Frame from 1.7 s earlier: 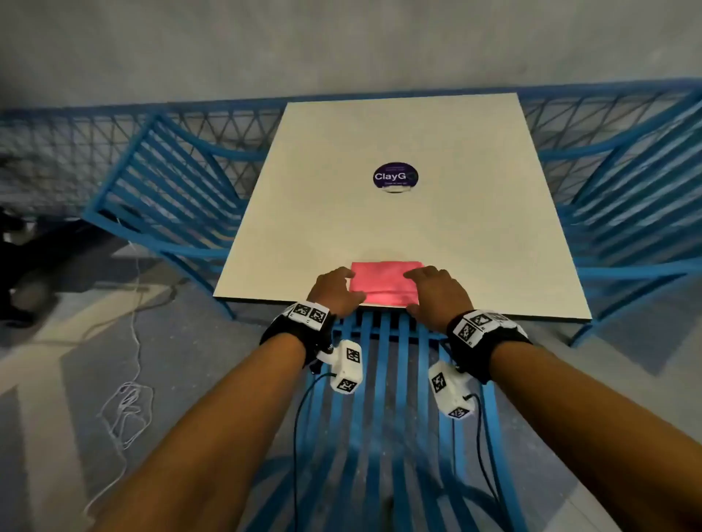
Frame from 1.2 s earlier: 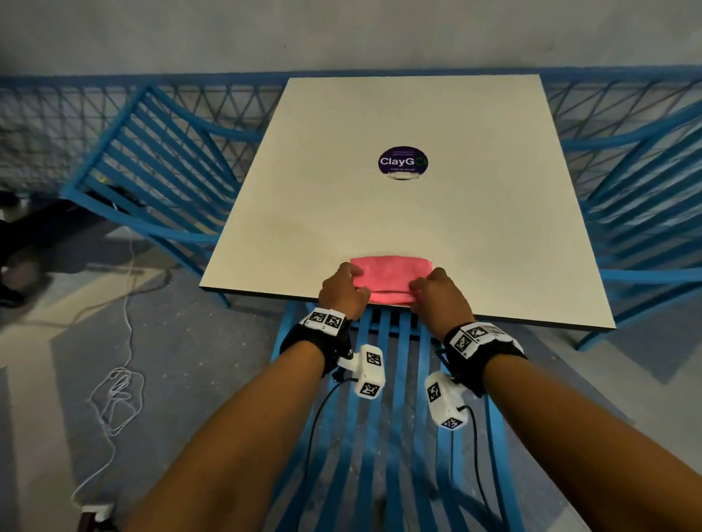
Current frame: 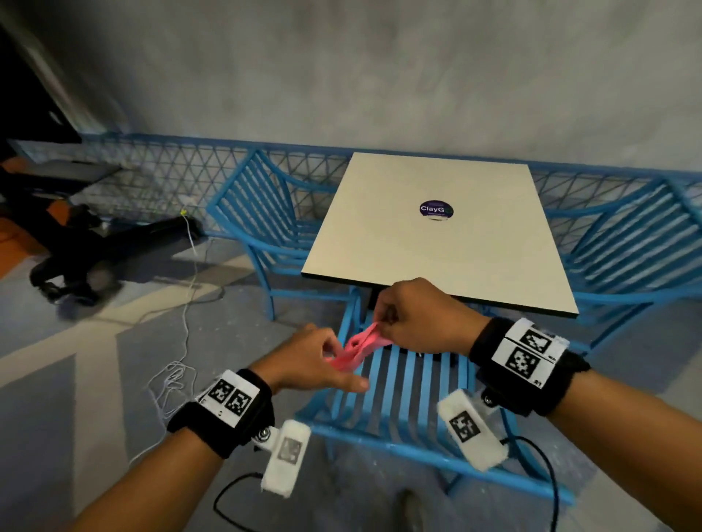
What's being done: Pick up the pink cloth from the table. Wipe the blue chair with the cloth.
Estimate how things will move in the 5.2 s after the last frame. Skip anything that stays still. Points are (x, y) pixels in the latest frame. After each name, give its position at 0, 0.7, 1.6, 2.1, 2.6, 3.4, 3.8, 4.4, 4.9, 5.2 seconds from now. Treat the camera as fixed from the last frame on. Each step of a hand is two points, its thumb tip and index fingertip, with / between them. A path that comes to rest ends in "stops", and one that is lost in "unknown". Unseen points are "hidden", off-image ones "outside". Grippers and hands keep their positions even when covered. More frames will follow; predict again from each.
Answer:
pink cloth: (360, 346) (290, 394) (381, 429) (291, 406) (267, 427) (342, 420) (411, 442) (402, 435) (496, 464) (519, 479)
left hand: (367, 386)/(338, 366) (296, 394)/(293, 403) (386, 437)/(390, 422) (279, 416)/(293, 407) (258, 418)/(271, 413) (327, 441)/(351, 410) (396, 459)/(420, 431) (398, 438)/(413, 421) (490, 470)/(505, 457) (509, 473)/(526, 458)
right hand: (380, 329)/(379, 331) (333, 387)/(330, 367) (413, 438)/(410, 421) (423, 449)/(424, 429) (366, 439)/(366, 421) (403, 436)/(403, 415) (431, 453)/(433, 428) (475, 458)/(478, 433) (531, 483)/(521, 454) (558, 481)/(540, 440)

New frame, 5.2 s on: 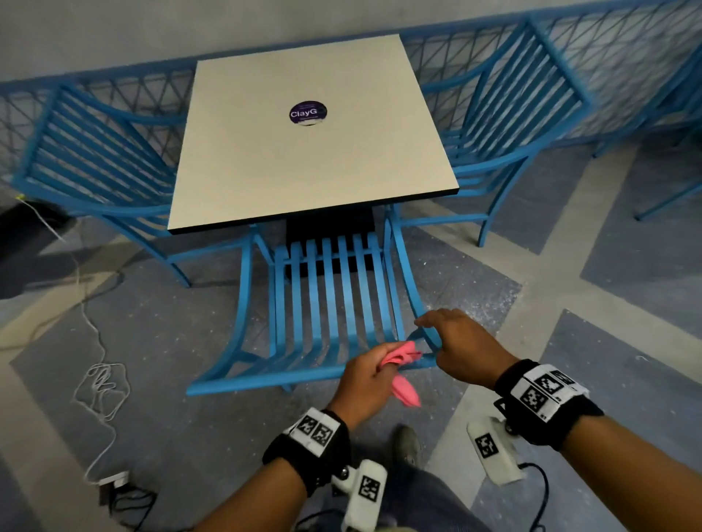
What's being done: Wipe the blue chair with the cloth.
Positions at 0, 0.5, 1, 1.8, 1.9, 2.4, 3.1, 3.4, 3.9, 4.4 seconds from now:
pink cloth: (401, 364) (354, 360) (397, 363) (390, 356) (415, 354) (445, 355) (429, 360) (415, 363) (321, 370) (376, 361)
left hand: (394, 362)/(407, 343) (357, 363)/(367, 349) (396, 357)/(406, 346) (394, 352)/(401, 348) (416, 357)/(430, 351) (432, 379)/(457, 390) (406, 379)/(435, 375) (396, 386)/(408, 375) (314, 398)/(329, 377) (356, 463)/(364, 429)
right hand: (437, 352)/(420, 322) (426, 367)/(414, 340) (429, 357)/(417, 336) (483, 354)/(462, 326) (492, 354)/(470, 324) (506, 360)/(484, 329) (463, 361)/(449, 335) (459, 359)/(448, 333) (443, 358)/(431, 336) (427, 363)/(412, 344)

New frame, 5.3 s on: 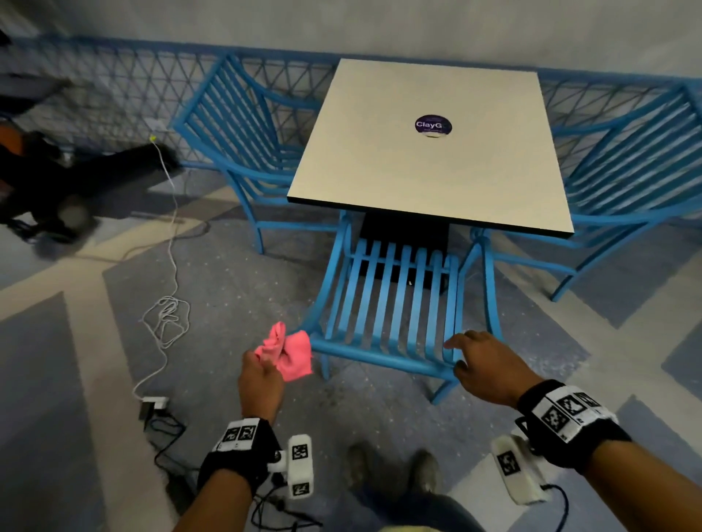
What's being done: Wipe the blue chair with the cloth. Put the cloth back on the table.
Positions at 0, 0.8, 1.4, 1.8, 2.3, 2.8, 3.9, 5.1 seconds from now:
pink cloth: (286, 353) (320, 367) (428, 393) (522, 407) (550, 413) (479, 365) (456, 230) (450, 171)
left hand: (264, 358)/(265, 360) (303, 358)/(309, 354) (422, 372)/(430, 381) (522, 396)/(523, 397) (556, 387)/(554, 396) (497, 325)/(498, 335) (424, 248)/(433, 229) (422, 172)/(428, 171)
right hand: (458, 363)/(446, 342) (473, 367)/(460, 346) (524, 381)/(507, 360) (576, 395)/(559, 369) (582, 374)/(574, 363) (512, 336)/(507, 323) (493, 210)/(495, 210) (474, 177)/(468, 173)

